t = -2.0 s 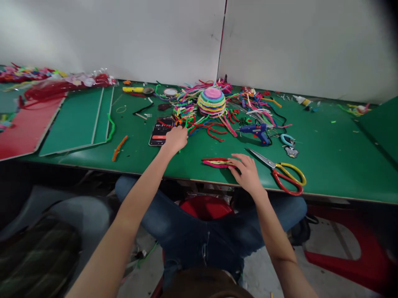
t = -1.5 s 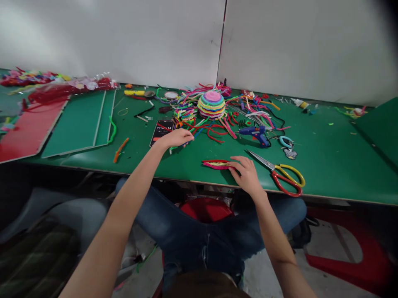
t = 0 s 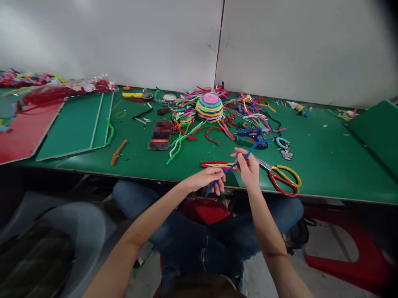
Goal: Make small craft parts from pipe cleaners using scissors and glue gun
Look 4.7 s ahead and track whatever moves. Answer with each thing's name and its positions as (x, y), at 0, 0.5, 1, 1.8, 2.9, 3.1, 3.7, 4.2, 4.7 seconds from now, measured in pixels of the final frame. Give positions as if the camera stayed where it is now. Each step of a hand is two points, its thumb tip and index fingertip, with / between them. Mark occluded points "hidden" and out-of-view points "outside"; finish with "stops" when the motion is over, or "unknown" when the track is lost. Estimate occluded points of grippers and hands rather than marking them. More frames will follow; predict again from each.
blue pipe cleaner: (236, 163) (216, 178) (221, 177) (223, 178) (217, 165) (217, 170) (218, 171) (214, 167) (217, 169)
left hand: (227, 172)/(224, 181) (220, 167)/(221, 168) (219, 182)/(220, 179) (220, 185)/(211, 183) (214, 155)/(220, 150) (216, 156)/(221, 150) (216, 159)/(219, 155) (204, 153)/(204, 152) (212, 152)/(212, 154)
right hand: (239, 155)/(233, 148) (224, 167)/(212, 161) (228, 175)/(229, 173) (223, 184)/(229, 181) (222, 178)/(222, 186) (220, 180)/(220, 190) (222, 179)/(222, 184) (227, 176)/(226, 182) (233, 176)/(219, 188)

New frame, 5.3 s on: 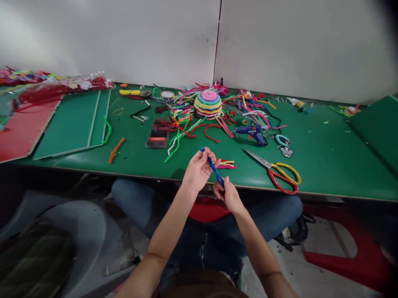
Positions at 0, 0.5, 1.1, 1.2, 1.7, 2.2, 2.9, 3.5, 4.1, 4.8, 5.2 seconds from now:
blue pipe cleaner: (213, 167) (213, 167) (213, 169) (213, 169) (214, 168) (219, 170) (219, 172) (215, 173) (216, 175) stops
left hand: (208, 152)/(208, 152) (209, 153)/(208, 153) (211, 153)/(211, 154) (211, 153)/(211, 154) (211, 153)/(212, 154) (217, 155)/(219, 154) (213, 175)/(214, 171) (203, 173)/(208, 173) (212, 189)/(211, 173) (210, 184)/(208, 173) (209, 174)/(207, 174)
right hand: (226, 176)/(220, 191) (225, 177)/(222, 191) (222, 179)/(216, 193) (222, 179)/(216, 193) (222, 180)/(218, 191) (226, 184)/(224, 196) (221, 195)/(218, 201) (226, 175)/(222, 171) (229, 178)/(225, 174) (226, 187)/(224, 174) (232, 178)/(229, 178)

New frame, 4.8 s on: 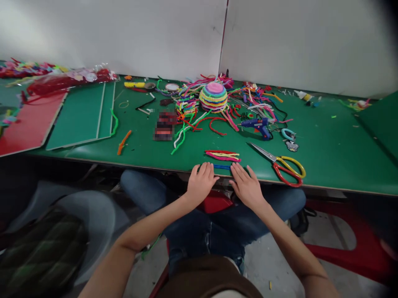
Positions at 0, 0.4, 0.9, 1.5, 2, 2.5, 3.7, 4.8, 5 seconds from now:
hot pink pipe cleaners: hidden hidden hidden hidden hidden hidden hidden (205, 40) outside
long red pipe cleaner: hidden hidden hidden hidden hidden hidden hidden (198, 52) (207, 28)
left hand: (216, 176)/(214, 166) (215, 167)/(213, 167) (214, 166)/(212, 168) (213, 160)/(212, 158) (210, 160)/(205, 156) (211, 157)/(209, 156) (238, 164)/(245, 155) stops
right hand: (232, 179)/(229, 167) (237, 171)/(235, 170) (238, 171)/(236, 173) (247, 168)/(248, 165) (247, 168)/(251, 166) (240, 164)/(237, 164) (230, 63)/(228, 64) (206, 45)/(206, 49) outside

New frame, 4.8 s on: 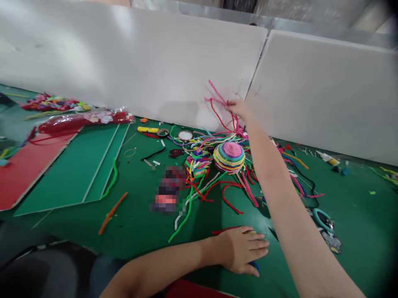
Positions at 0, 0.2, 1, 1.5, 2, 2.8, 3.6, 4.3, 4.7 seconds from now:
hot pink pipe cleaners: (225, 102) (245, 69) (252, 212) (254, 237) outside outside (201, 288) outside (201, 296)
long red pipe cleaner: (217, 114) (230, 99) outside (188, 270) hidden hidden hidden hidden hidden
left hand: (261, 278)/(267, 251) (259, 278)/(267, 251) (236, 251)/(229, 252) (186, 232)/(186, 228) outside/(230, 269) outside/(234, 279) (186, 260)/(191, 258) (180, 257)/(182, 268) (191, 254)/(196, 257)
right hand: (226, 107)/(225, 109) (243, 76)/(235, 75) (249, 216)/(243, 213) (255, 229)/(244, 224) outside outside outside outside outside

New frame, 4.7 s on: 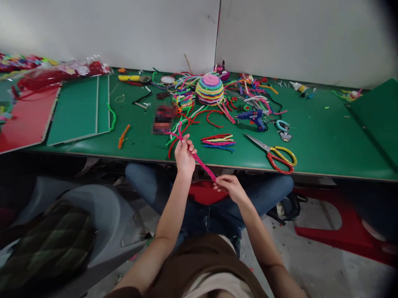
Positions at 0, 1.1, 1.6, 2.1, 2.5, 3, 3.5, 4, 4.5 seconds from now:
hot pink pipe cleaners: (197, 157) (195, 161) (195, 161) (197, 172) (217, 172) (210, 175) (218, 158) (218, 157) (209, 175)
left hand: (186, 137)/(189, 137) (187, 136)/(191, 135) (188, 137)/(191, 138) (178, 135)/(181, 139) (200, 140)/(199, 150) (219, 153)/(218, 161) (219, 152)/(214, 163) (218, 157)/(216, 162) (218, 157)/(217, 167)
right hand: (216, 181)/(215, 181) (213, 173)/(209, 180) (207, 190)/(212, 194) (213, 200)/(214, 208) (240, 182)/(236, 185) (220, 157)/(222, 160) (222, 158)/(220, 156) (222, 157)/(222, 152) (219, 159)/(222, 152)

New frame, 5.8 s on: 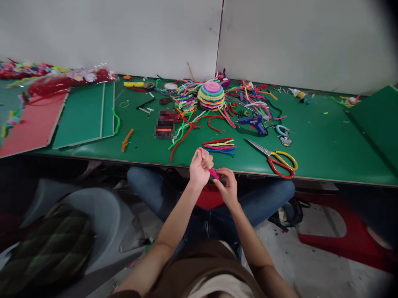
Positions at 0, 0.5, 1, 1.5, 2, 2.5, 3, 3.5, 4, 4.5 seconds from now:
left hand: (199, 146)/(202, 159) (195, 151)/(196, 163) (193, 151)/(193, 164) (190, 151)/(191, 164) (188, 147)/(189, 161) (194, 152)/(195, 166) (194, 151)/(195, 166) (193, 147)/(193, 164) (194, 144)/(195, 161) (196, 143)/(195, 160)
right hand: (214, 179)/(216, 175) (211, 181)/(213, 183) (217, 182)/(215, 181) (213, 184)/(210, 183) (212, 182)/(213, 183) (209, 181)/(210, 172) (205, 183)/(213, 183) (209, 183)/(216, 187) (212, 178)/(216, 185) (211, 176)/(215, 183)

